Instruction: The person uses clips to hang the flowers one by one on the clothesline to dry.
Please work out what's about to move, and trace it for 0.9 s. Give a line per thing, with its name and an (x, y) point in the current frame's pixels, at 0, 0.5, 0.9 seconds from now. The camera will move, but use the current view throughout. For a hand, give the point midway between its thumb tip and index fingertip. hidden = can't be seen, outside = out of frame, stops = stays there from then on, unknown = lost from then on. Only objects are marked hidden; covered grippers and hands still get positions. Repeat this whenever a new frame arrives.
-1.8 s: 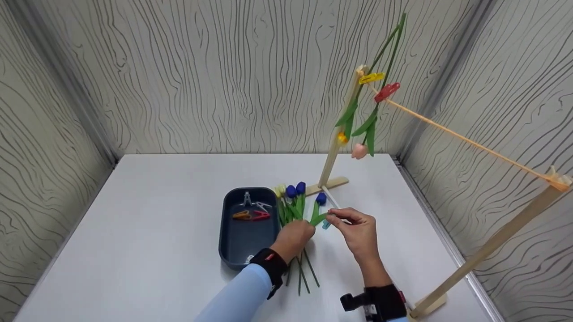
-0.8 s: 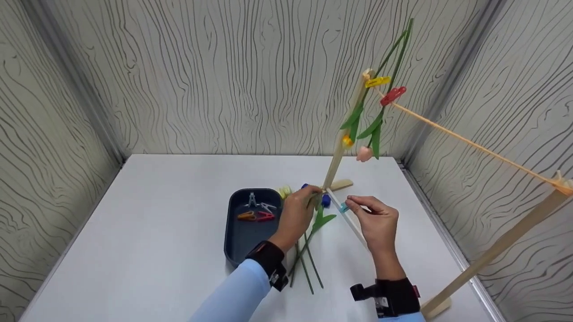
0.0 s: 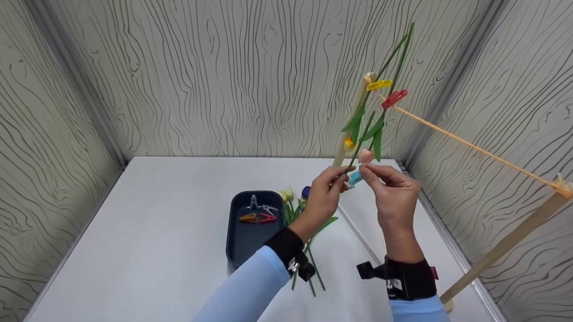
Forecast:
blue tulip: (351, 165) (387, 138) (394, 125)
light blue clip: (355, 178) (407, 131) (424, 113)
left hand: (356, 180) (389, 156) (401, 143)
right hand: (371, 174) (425, 123) (444, 102)

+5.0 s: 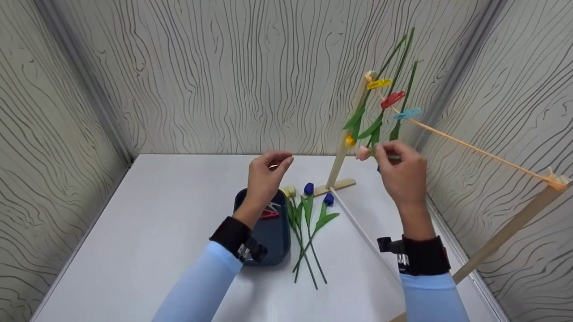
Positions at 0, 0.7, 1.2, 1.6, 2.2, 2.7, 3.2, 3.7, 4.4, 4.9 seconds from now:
orange clip: hidden hidden hidden hidden (273, 211) (286, 204) (289, 200) (287, 199) (320, 207) (325, 210)
left hand: (299, 166) (271, 214) (267, 230) (269, 237) (281, 221) (295, 212) (298, 211) (296, 213) (304, 236) (306, 242)
right hand: (384, 155) (318, 211) (315, 224) (311, 226) (306, 220) (297, 211) (294, 207) (294, 205) (329, 204) (335, 210)

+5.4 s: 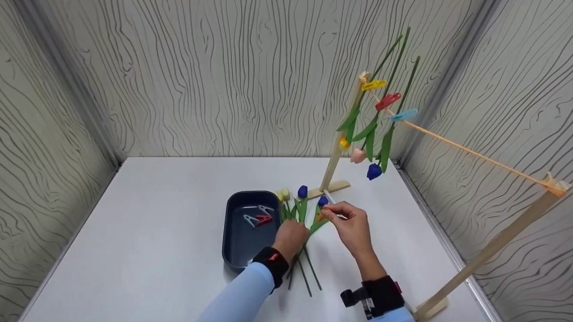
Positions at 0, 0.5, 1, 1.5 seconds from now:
orange clip: (321, 215) (324, 215) (341, 205) (353, 197)
yellow tulip: (288, 216) (291, 207) (303, 196) (320, 191)
left hand: (303, 246) (305, 240) (308, 205) (327, 187)
right hand: (330, 217) (334, 216) (351, 209) (365, 200)

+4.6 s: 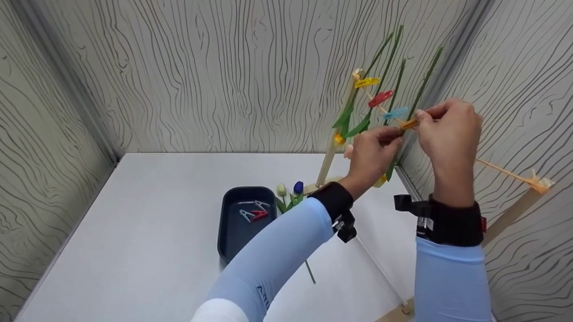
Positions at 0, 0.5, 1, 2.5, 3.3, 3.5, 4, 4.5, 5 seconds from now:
grey-blue clip: (247, 216) (247, 216) (247, 216) (247, 216) (254, 226) (255, 228) (250, 206) (259, 204) (262, 199)
left hand: (410, 144) (404, 149) (371, 169) (259, 220) unknown
right hand: (428, 120) (421, 127) (426, 124) (298, 223) (284, 232) (282, 232) (293, 226) (282, 208) (271, 206)

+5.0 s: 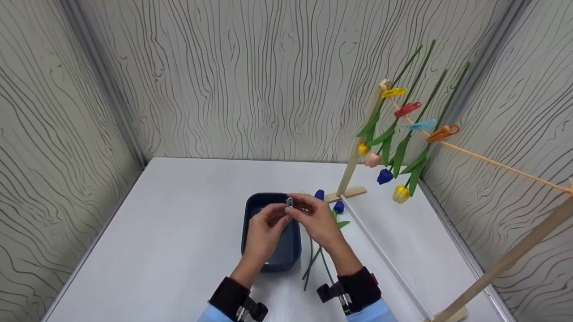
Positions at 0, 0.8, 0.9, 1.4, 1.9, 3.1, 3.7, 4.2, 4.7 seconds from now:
grey-blue clip: (289, 203) (296, 206) (296, 206) (310, 207) (319, 211) (338, 210) (358, 198) (394, 180) (442, 151)
white tulip: (312, 243) (312, 243) (312, 243) (312, 243) (309, 226) (325, 223) (333, 200) (369, 187) (410, 178)
left hand: (298, 219) (303, 220) (304, 220) (310, 237) (321, 261) (339, 243) (341, 199) (375, 198) (411, 187)
right hand: (296, 211) (300, 210) (301, 211) (311, 206) (325, 209) (346, 209) (368, 197) (406, 179) (462, 148)

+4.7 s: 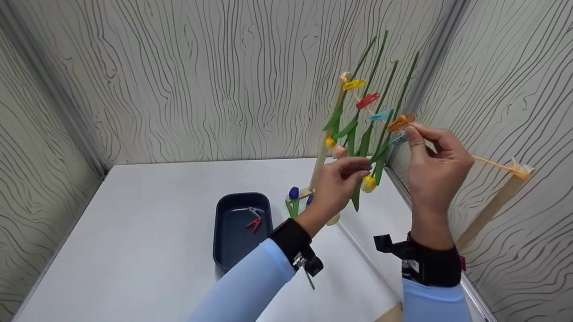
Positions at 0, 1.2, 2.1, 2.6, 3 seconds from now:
grey-blue clip: (399, 139) (426, 128) (416, 134) stops
white tulip: (372, 167) (407, 145) stops
left hand: (376, 176) (410, 157) (411, 153) (416, 154) (417, 153)
right hand: (418, 135) (444, 119) (429, 127) stops

